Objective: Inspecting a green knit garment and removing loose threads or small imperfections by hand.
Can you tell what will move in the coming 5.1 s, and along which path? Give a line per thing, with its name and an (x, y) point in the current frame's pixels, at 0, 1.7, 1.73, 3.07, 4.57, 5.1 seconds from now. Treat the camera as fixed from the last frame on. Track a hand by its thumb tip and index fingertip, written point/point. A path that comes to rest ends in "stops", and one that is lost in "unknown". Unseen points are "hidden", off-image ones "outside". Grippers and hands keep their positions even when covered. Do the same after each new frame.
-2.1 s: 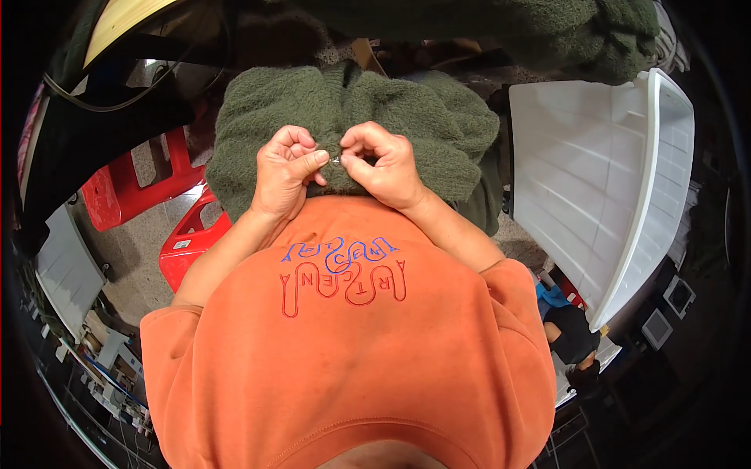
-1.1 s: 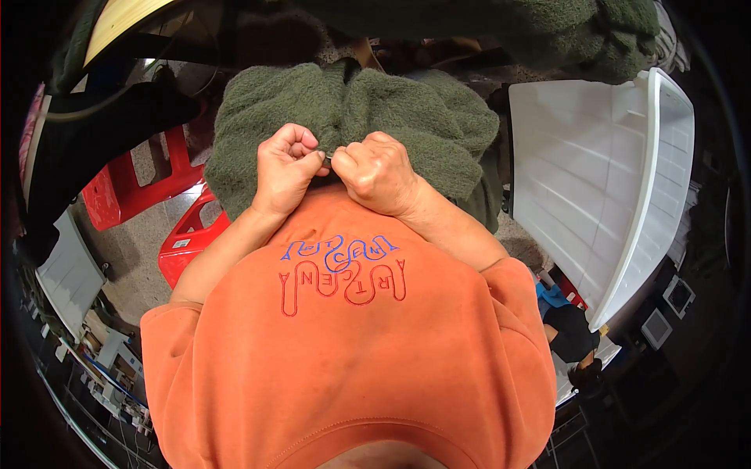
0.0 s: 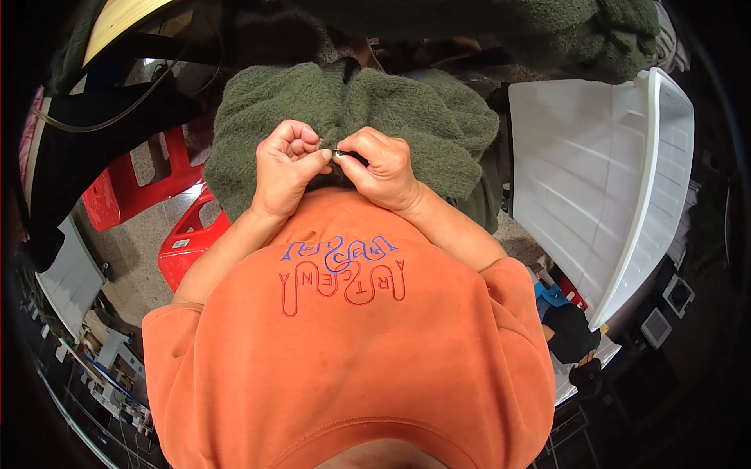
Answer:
left hand: (325, 148)/(314, 138) (331, 155)/(317, 145) (330, 156)/(317, 144) (320, 167)/(309, 166) (299, 165)/(289, 156) (196, 178)/(193, 164)
right hand: (342, 155)/(347, 149) (339, 166)/(346, 160) (339, 167)/(346, 160) (345, 168)/(343, 173) (365, 178)/(363, 182) (400, 173)/(397, 156)

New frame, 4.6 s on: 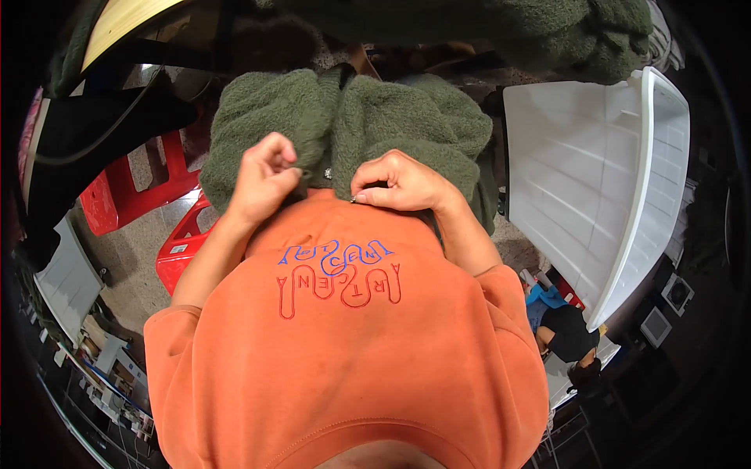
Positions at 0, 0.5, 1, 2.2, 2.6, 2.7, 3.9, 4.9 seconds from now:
left hand: (295, 169)/(286, 160) (195, 181)/(192, 167) (308, 134)/(309, 111) (316, 117)/(312, 105) (307, 114)/(312, 107) (310, 116)/(316, 105) (306, 147)/(317, 132) (289, 143)/(285, 148)
right hand: (361, 182)/(358, 186) (396, 177)/(393, 160) (361, 142)/(372, 126) (359, 126)/(360, 127) (358, 127)/(349, 121) (356, 171)/(336, 162) (345, 144)/(336, 131) (391, 140)/(385, 131)

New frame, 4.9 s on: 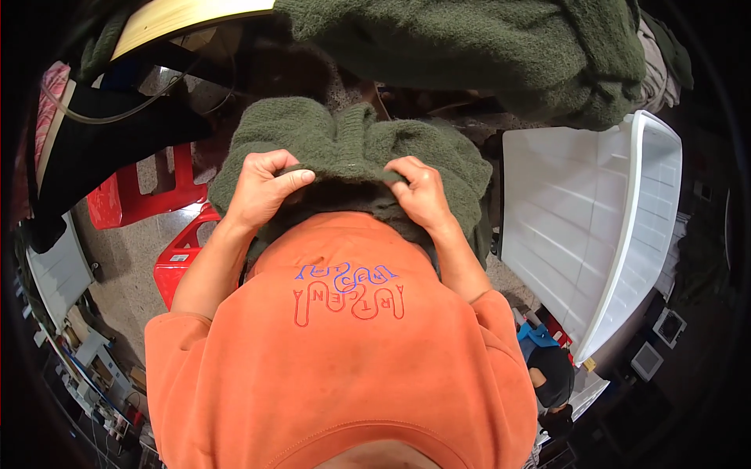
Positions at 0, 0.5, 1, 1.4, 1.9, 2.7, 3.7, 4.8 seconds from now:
left hand: (306, 174)/(301, 178) (338, 183)/(334, 187) (334, 196)/(334, 184) (330, 194)/(331, 187) (324, 190)/(332, 188) (296, 190)/(291, 185) (332, 208)/(332, 200) (320, 194)/(321, 188)
right hand: (396, 179)/(391, 170) (355, 208)/(351, 199) (354, 194)/(342, 184) (355, 196)/(343, 184) (362, 191)/(355, 179) (423, 168)/(415, 151) (353, 205)/(345, 200) (355, 196)/(353, 190)

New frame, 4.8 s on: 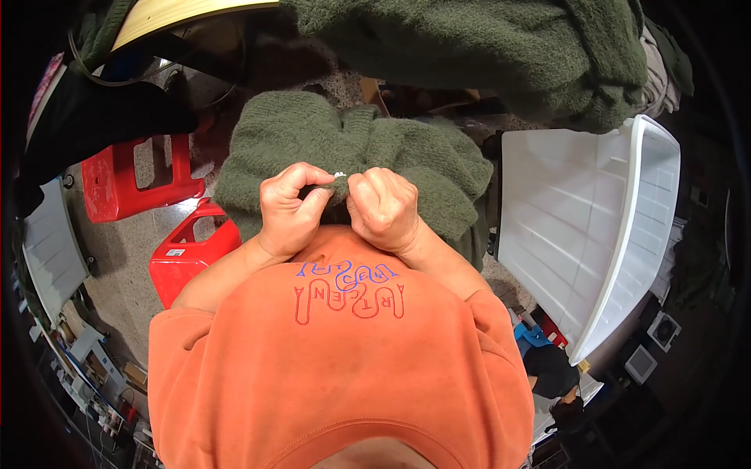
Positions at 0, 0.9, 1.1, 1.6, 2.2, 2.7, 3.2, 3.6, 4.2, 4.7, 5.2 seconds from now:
left hand: (324, 187)/(325, 181) (312, 174)/(317, 163) (304, 169)/(308, 160) (326, 189)/(325, 187) (330, 193)/(327, 197) (320, 168)/(317, 168) (341, 172)/(341, 180) (347, 184)/(347, 189) (339, 186)/(335, 183) (335, 177)/(335, 183) (337, 175)/(337, 182)
right hand: (359, 190)/(357, 184) (377, 176)/(375, 167) (388, 171)/(384, 162) (347, 200)/(340, 171) (341, 182)/(344, 172) (403, 182)/(396, 170) (363, 202)/(355, 193) (368, 203)/(362, 196) (364, 199)/(354, 191) (357, 199)/(349, 194) (352, 203)/(347, 192)

